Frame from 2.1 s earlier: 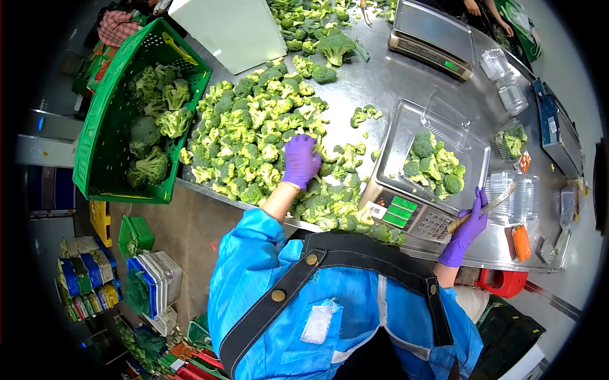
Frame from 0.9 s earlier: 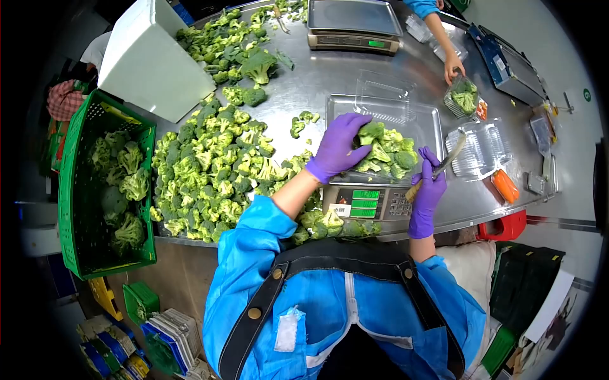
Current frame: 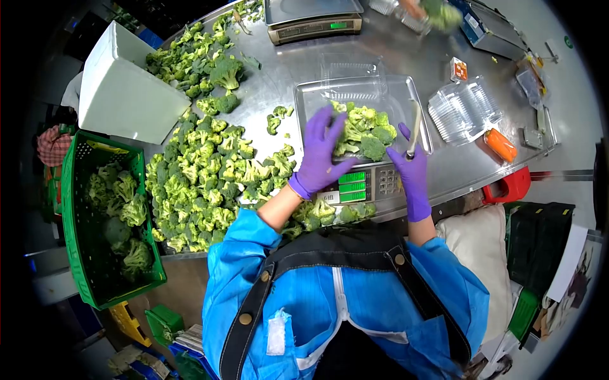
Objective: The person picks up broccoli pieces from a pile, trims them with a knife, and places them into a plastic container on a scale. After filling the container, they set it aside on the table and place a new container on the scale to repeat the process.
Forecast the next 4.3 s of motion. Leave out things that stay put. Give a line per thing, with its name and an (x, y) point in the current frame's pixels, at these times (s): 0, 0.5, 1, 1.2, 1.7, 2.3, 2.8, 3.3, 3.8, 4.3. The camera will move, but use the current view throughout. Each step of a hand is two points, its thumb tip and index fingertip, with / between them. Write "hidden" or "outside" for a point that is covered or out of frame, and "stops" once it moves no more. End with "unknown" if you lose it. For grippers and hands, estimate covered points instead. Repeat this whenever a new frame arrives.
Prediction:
curved knife with wooden handle: (412, 144) (400, 137) (399, 136) (430, 143) (434, 144) (437, 145) (431, 148) (402, 92) (416, 136) (409, 145)
small broccoli floret: hidden hidden hidden hidden (272, 123) (257, 135) hidden hidden hidden hidden
left hand: (355, 159)/(352, 118) (345, 153)/(334, 98) (347, 146)/(331, 98) (298, 127)/(280, 107) (276, 132)/(270, 123) (258, 138)/(252, 133) (372, 135)/(385, 118) (314, 117)/(314, 114) (322, 152)/(322, 146) (324, 154)/(321, 146)
right hand: (388, 151)/(402, 129) (377, 157)/(398, 124) (379, 153)/(399, 124) (410, 139)/(419, 124) (419, 135)/(418, 130) (421, 138)/(422, 130) (418, 139)/(418, 133) (395, 86)/(391, 88) (399, 135)/(397, 129) (396, 156)/(400, 153)

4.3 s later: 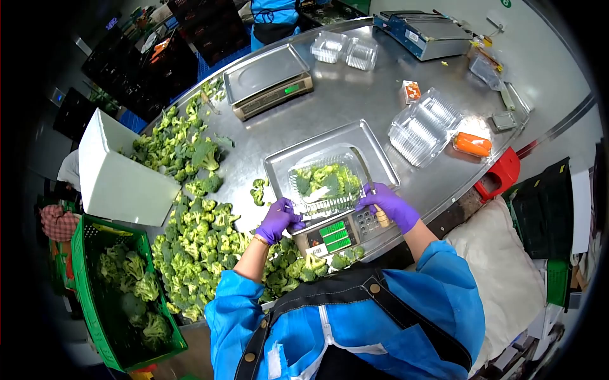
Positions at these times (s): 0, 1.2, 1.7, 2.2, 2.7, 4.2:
curved knife with wooden handle: (371, 186) (374, 170) (374, 174) (378, 174) (373, 173) (426, 139)
clear plastic clamshell container: (325, 182) (330, 166) (328, 163) (326, 165) (322, 165) (384, 81)
left hand: (299, 215)/(295, 209) (302, 193)/(299, 184) (300, 190)/(299, 183) (357, 184)/(368, 171) (360, 184)/(369, 170) (289, 220)/(293, 209)
right hand: (361, 200)/(365, 196) (360, 184)/(366, 178) (364, 177)/(359, 180) (368, 181)/(363, 181) (362, 180)/(361, 181) (422, 146)/(426, 143)

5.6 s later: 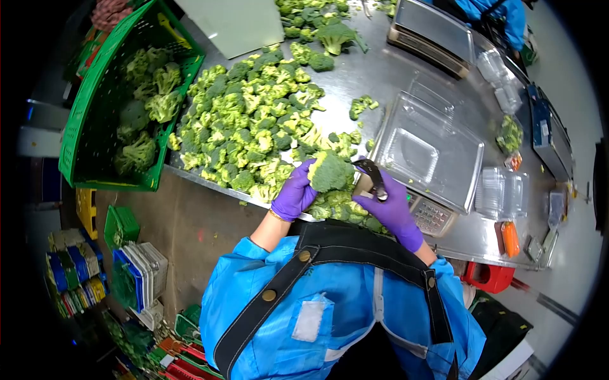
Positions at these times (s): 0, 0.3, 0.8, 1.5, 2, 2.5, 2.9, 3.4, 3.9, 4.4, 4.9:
curved knife with wooden handle: (378, 184) (395, 179) (430, 159) (438, 156) (436, 147) (404, 175) (404, 178) (385, 179) (354, 188) (352, 197) (346, 193)
large broccoli floret: (330, 171) (371, 179) (422, 164) (421, 162) (427, 154) (378, 185) (376, 185) (351, 184) (345, 172) (347, 179) (346, 190)
left hand: (312, 172)/(320, 158) (344, 174)/(356, 173) (348, 170)/(361, 167) (348, 171)/(361, 169) (350, 171)/(362, 169) (371, 201)/(382, 174) (368, 197)/(377, 179) (352, 199)/(356, 172) (351, 187)/(349, 159) (345, 193)/(350, 162) (343, 206)/(355, 178)
right hand: (355, 200)/(364, 162) (371, 193)/(381, 160) (424, 170)/(439, 156) (428, 172)/(443, 155) (427, 162)/(435, 153) (383, 193)/(381, 172) (379, 197)/(382, 169) (367, 192)/(371, 170) (356, 202)/(365, 168) (353, 207)/(368, 169) (350, 206)/(367, 169)

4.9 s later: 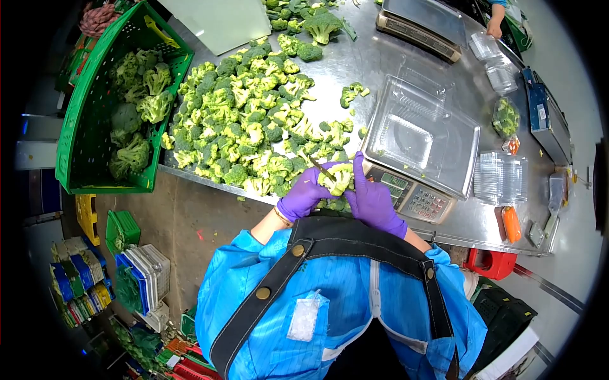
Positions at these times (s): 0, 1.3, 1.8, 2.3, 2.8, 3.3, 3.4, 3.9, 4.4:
curved knife with wooden handle: (338, 181) (357, 173) (417, 149) (365, 169) (367, 169) (342, 174) (342, 174) (356, 164) (372, 178)
large broccoli floret: (337, 178) (343, 173) (413, 142) stops
broccoli floret: hidden hidden (278, 161) (311, 164) (335, 168) (331, 159) (331, 158) (306, 161) (347, 175)
left hand: (335, 194)/(346, 166) (332, 164)/(345, 160) (295, 175)/(289, 158) (307, 177)/(311, 146) (333, 190)/(335, 150) (333, 177)/(325, 148) (334, 178)/(324, 150) (298, 172)/(299, 151) (327, 171)/(338, 160)
right hand: (342, 195)/(357, 156) (339, 186)/(346, 149) (398, 152)/(409, 131) (346, 185)/(350, 155) (343, 186)/(351, 150) (343, 185)/(348, 170) (343, 184)/(349, 169) (366, 174)/(364, 161) (353, 187)/(361, 158)

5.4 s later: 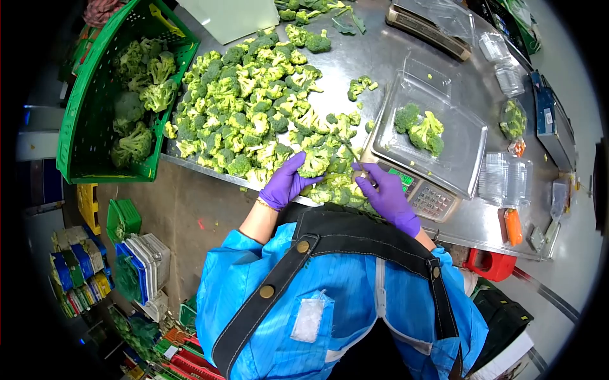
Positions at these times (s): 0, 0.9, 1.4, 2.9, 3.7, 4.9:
curved knife with wooden handle: (360, 166) (362, 166) (370, 169) (343, 185) (351, 194) (392, 166)
broccoli floret: (313, 162) (339, 180) (342, 185) (336, 174) (339, 185) (407, 138)
left hand: (301, 154)/(314, 149) (328, 167)/(342, 169) (333, 170)/(349, 175) (326, 181)/(348, 161) (335, 185)/(352, 159) (248, 170)/(237, 159)
right hand: (356, 181)/(357, 168) (348, 186)/(353, 177) (359, 179)/(360, 183) (343, 192)/(353, 188) (353, 195)/(344, 178) (381, 172)/(381, 158)

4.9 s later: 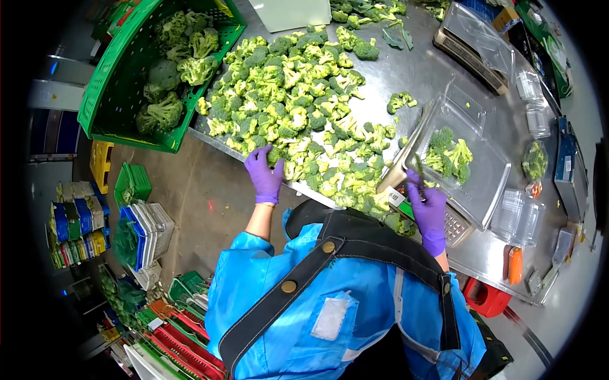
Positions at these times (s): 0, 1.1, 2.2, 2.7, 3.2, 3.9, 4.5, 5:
curved knife with wooden handle: (422, 185) (418, 177) (425, 189) (484, 181) (482, 170) (489, 185) (390, 176) (397, 193)
broccoli floret: (272, 156) (384, 176) (358, 165) (462, 165) (466, 175) stops
broccoli floret: hidden hidden hidden hidden hidden (339, 127) (357, 164) (353, 166)
left hand: (279, 161)/(271, 148) (374, 173)/(388, 168) (353, 158)/(378, 157) (390, 162)/(405, 171) (377, 175)/(390, 178) (341, 141)/(346, 124) (349, 162)/(360, 150) (356, 171)/(356, 158)
right hand: (410, 188)/(413, 175) (399, 185)/(401, 181) (403, 208)/(410, 177) (459, 174)/(471, 163) (468, 177)/(476, 170) (476, 178)/(482, 173) (393, 191)/(392, 173) (393, 203)/(396, 188)

